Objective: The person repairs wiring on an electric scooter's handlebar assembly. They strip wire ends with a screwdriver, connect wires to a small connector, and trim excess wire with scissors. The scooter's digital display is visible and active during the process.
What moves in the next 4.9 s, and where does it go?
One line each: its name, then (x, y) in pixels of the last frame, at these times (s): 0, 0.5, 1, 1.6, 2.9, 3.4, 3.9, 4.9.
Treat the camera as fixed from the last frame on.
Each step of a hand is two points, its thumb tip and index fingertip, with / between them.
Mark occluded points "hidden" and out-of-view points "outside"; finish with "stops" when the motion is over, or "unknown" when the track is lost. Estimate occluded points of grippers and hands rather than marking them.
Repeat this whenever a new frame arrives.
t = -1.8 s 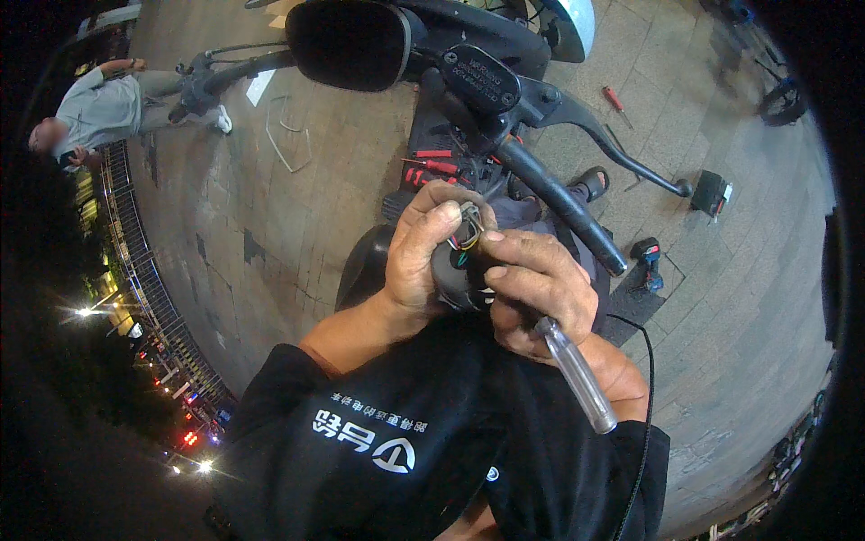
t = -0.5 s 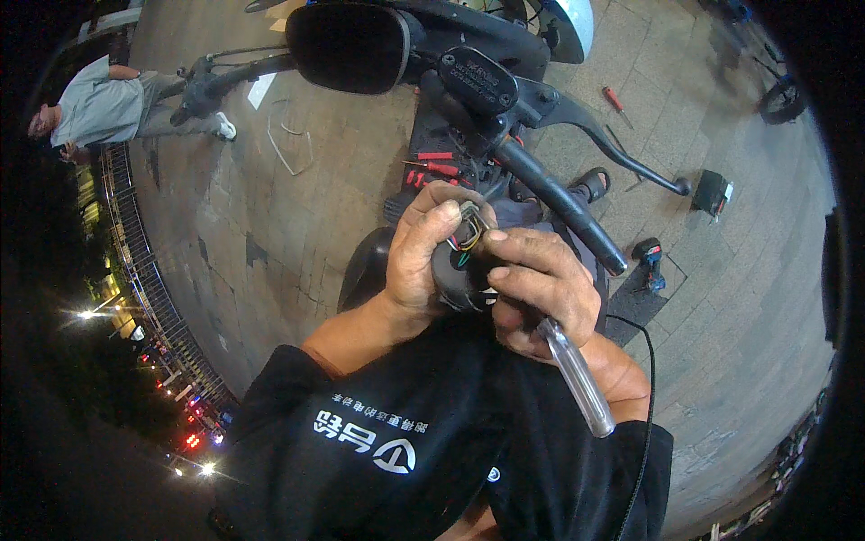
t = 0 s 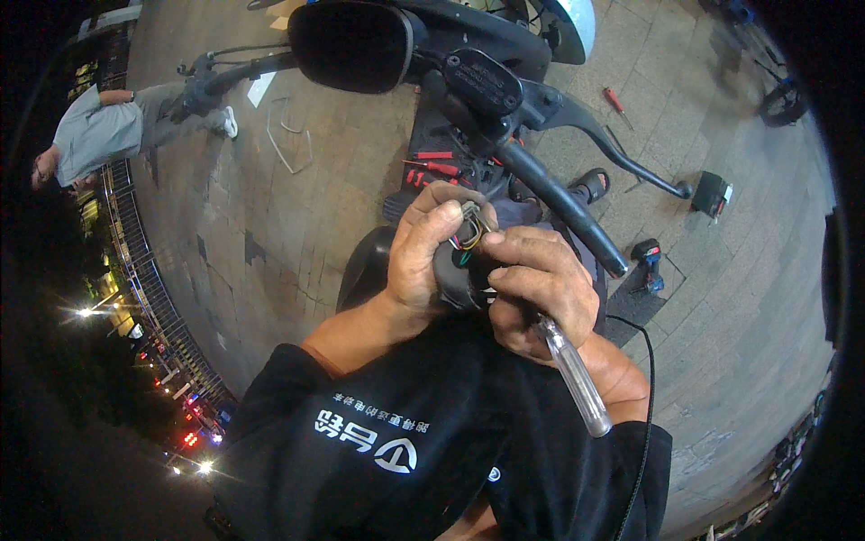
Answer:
black throttle grip with wired connector: (464, 272) (464, 271) (464, 273) (462, 272) (449, 252) (461, 250) (461, 248) (455, 273)
clear-handled screwdriver: (553, 337) (555, 333) (556, 334) (554, 332) (546, 310) (561, 307) (561, 304) (548, 331)
left hand: (448, 207)/(475, 198) (450, 204)/(476, 199) (449, 209)/(477, 201) (445, 206)/(474, 198) (433, 188)/(462, 181) (443, 186)/(471, 175) (443, 185)/(470, 174) (438, 212)/(464, 201)
right hand: (492, 278)/(500, 272) (492, 273)/(501, 269) (489, 280)/(500, 271) (487, 278)/(499, 271) (475, 258)/(482, 242) (492, 254)/(494, 239) (492, 255)/(494, 236) (486, 286)/(487, 274)

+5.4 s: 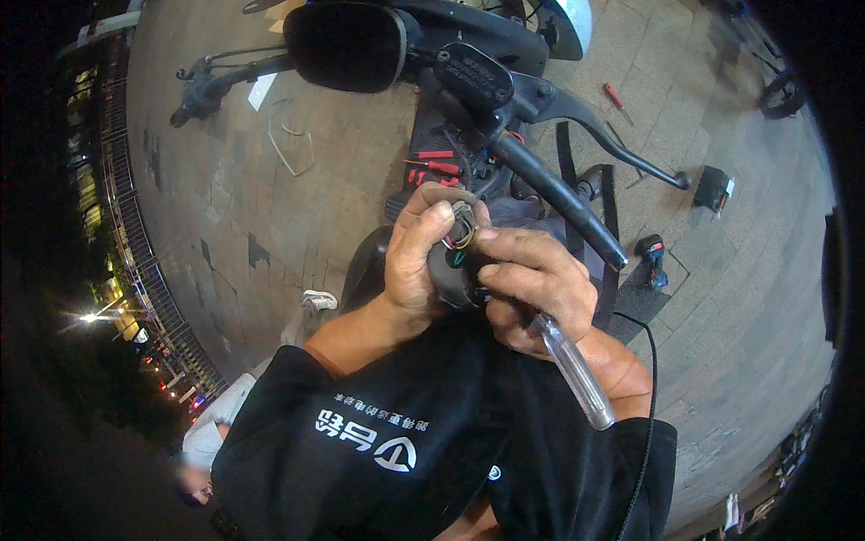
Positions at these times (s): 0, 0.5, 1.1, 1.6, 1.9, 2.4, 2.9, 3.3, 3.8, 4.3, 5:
left hand: (440, 211)/(464, 198) (443, 219)/(469, 208) (446, 228)/(473, 215) (448, 228)/(473, 218) (443, 227)/(469, 215) stops
right hand: (488, 286)/(489, 270) (488, 299)/(492, 282) (492, 303)/(494, 288) (496, 298)/(496, 287) (491, 304)/(494, 285) (491, 302)/(493, 286) (491, 311)/(491, 288) stops

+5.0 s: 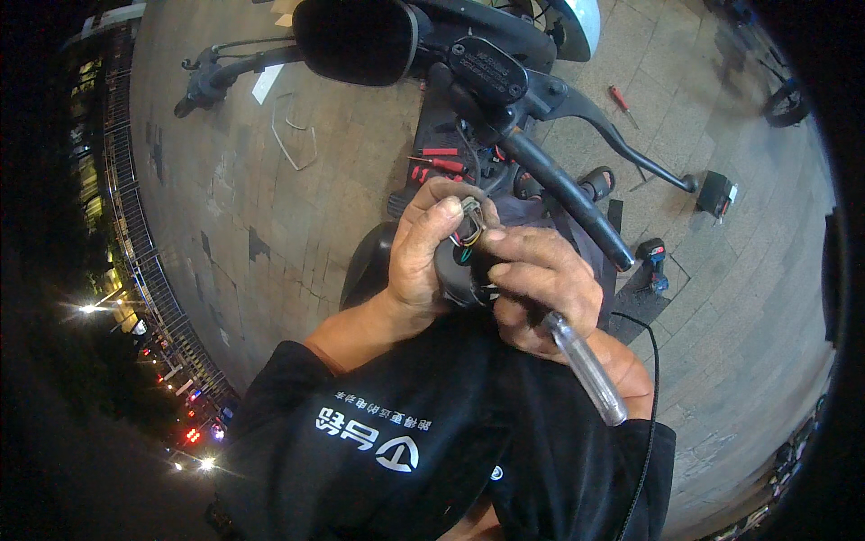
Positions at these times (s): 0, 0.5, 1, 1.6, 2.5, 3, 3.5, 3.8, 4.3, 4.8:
black throttle grip with wired connector: (465, 268) (461, 268) (460, 265) (463, 265) (464, 266) (440, 270) (412, 269) (420, 269) (455, 274) (454, 260)
clear-handled screwdriver: (560, 329) (555, 328) (552, 328) (563, 320) (606, 306) hidden hidden hidden (732, 325) (528, 352)
left hand: (447, 206)/(473, 193) (446, 205)/(471, 192) (447, 205)/(471, 194) (444, 203)/(472, 192) (439, 194)/(464, 185) (399, 197)/(431, 190) (376, 193)/(405, 182) (393, 197)/(422, 184) (421, 193)/(452, 191) (438, 194)/(462, 188)
right hand: (495, 289)/(502, 265) (491, 287)/(495, 264) (488, 288)/(490, 267) (497, 278)/(496, 260) (581, 285)/(576, 281) (506, 103)/(500, 107) (445, 78)/(444, 77) (482, 88)/(471, 93) (719, 291)/(715, 273) (501, 302)/(483, 295)

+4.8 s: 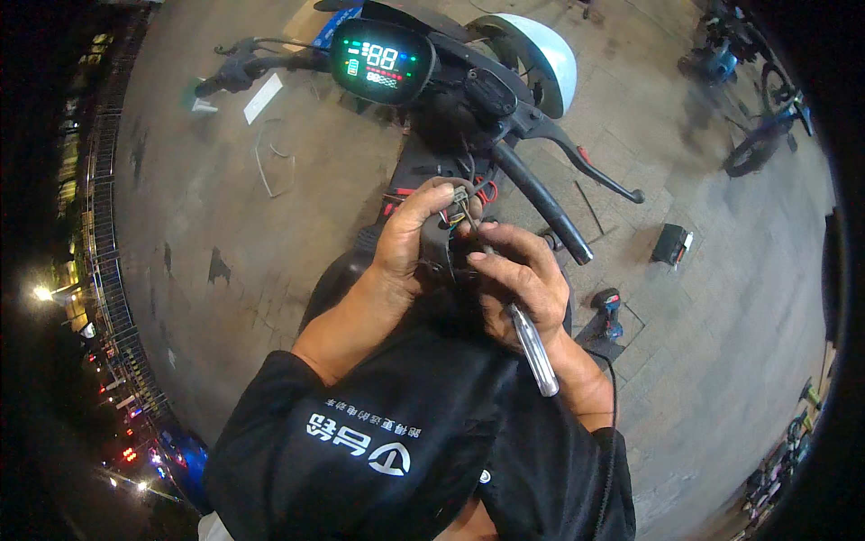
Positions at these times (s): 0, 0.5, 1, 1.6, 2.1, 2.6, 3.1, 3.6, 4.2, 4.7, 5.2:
black throttle grip with wired connector: (447, 248) (458, 254) (461, 255) (459, 253) (445, 261) (455, 258) (459, 259) (458, 257) (463, 259) stops
clear-handled screwdriver: (518, 315) (551, 277) (561, 267) (559, 255) (541, 266) (548, 269) (557, 268) (553, 265) (560, 261) (577, 256) (578, 258)
right hand: (490, 278)/(483, 257) (508, 255)/(507, 236) (511, 242)/(513, 231) (509, 236)/(508, 222) (495, 246)/(496, 224) (499, 250)/(504, 229) (502, 241)/(511, 226) (504, 247)/(506, 224) (510, 250)/(511, 224) (515, 238)/(528, 224) (516, 237)/(523, 222)

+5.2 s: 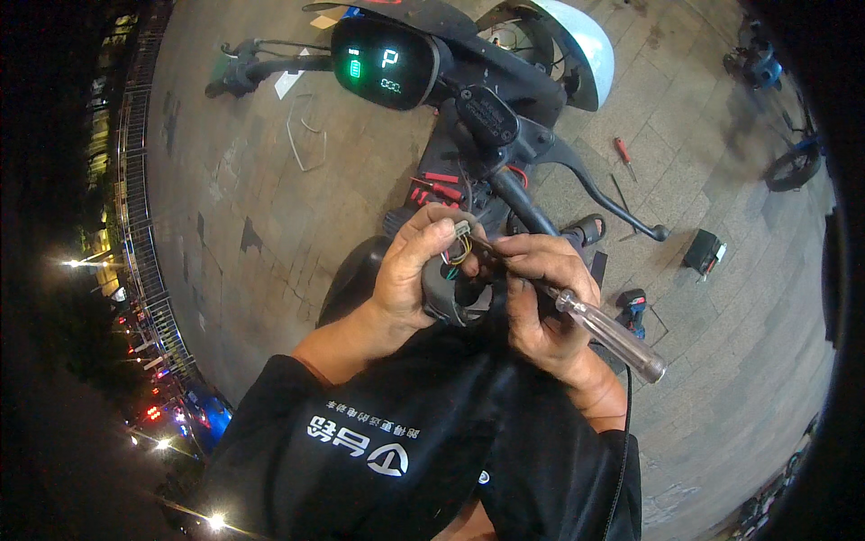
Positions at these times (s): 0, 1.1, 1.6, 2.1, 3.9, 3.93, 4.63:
black throttle grip with wired connector: (457, 287) (455, 286) (442, 289) (437, 293) (451, 293) stops
clear-handled screwdriver: (569, 303) (554, 316) (529, 327) (536, 334) (551, 321) stops
left hand: (442, 222)/(460, 218) (441, 222)/(460, 218) (425, 227)/(450, 226) (420, 227)/(442, 225) (436, 228)/(457, 224) stops
right hand: (507, 271)/(512, 260) (505, 279)/(503, 268) (486, 295)/(487, 274) (497, 293)/(501, 279) (502, 282)/(505, 274) stops

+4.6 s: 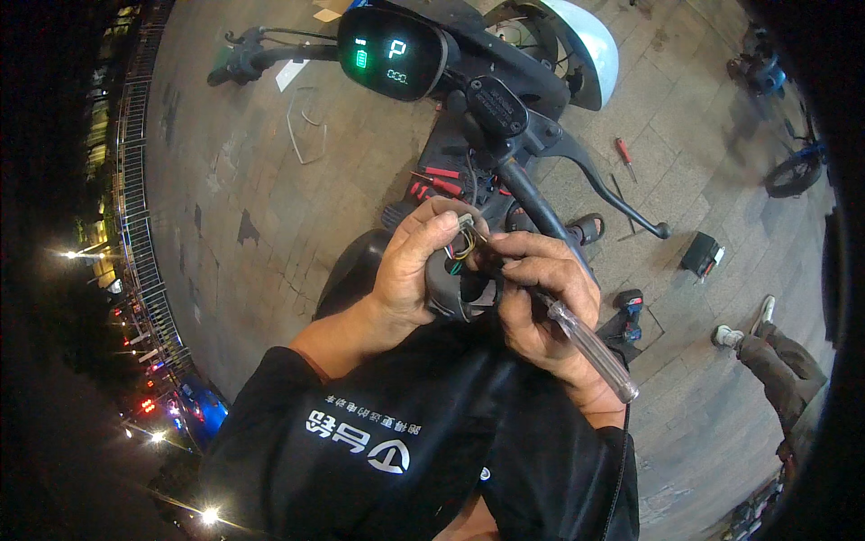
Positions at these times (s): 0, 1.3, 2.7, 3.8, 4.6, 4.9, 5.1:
black throttle grip with wired connector: (459, 281) (460, 281) (449, 283) (544, 274) (541, 282) (540, 285) (492, 273)
clear-handled screwdriver: (560, 314) (557, 307) (590, 336) (486, 246) (455, 239) stops
red-handled scissors: (515, 176) (515, 176) (515, 176) (515, 176) (512, 166) (537, 207) (564, 319)
left hand: (445, 216)/(466, 213) (446, 213)/(470, 217) (418, 215)/(451, 210) (541, 245)/(544, 240) (478, 297)/(511, 254) (539, 237)/(549, 227) (508, 214)/(520, 210)
right hand: (510, 273)/(513, 263) (506, 280)/(503, 260) (564, 315)/(568, 304) (494, 249)/(498, 244) (512, 178)/(524, 163) (533, 222)/(534, 202) (563, 323)/(566, 304)

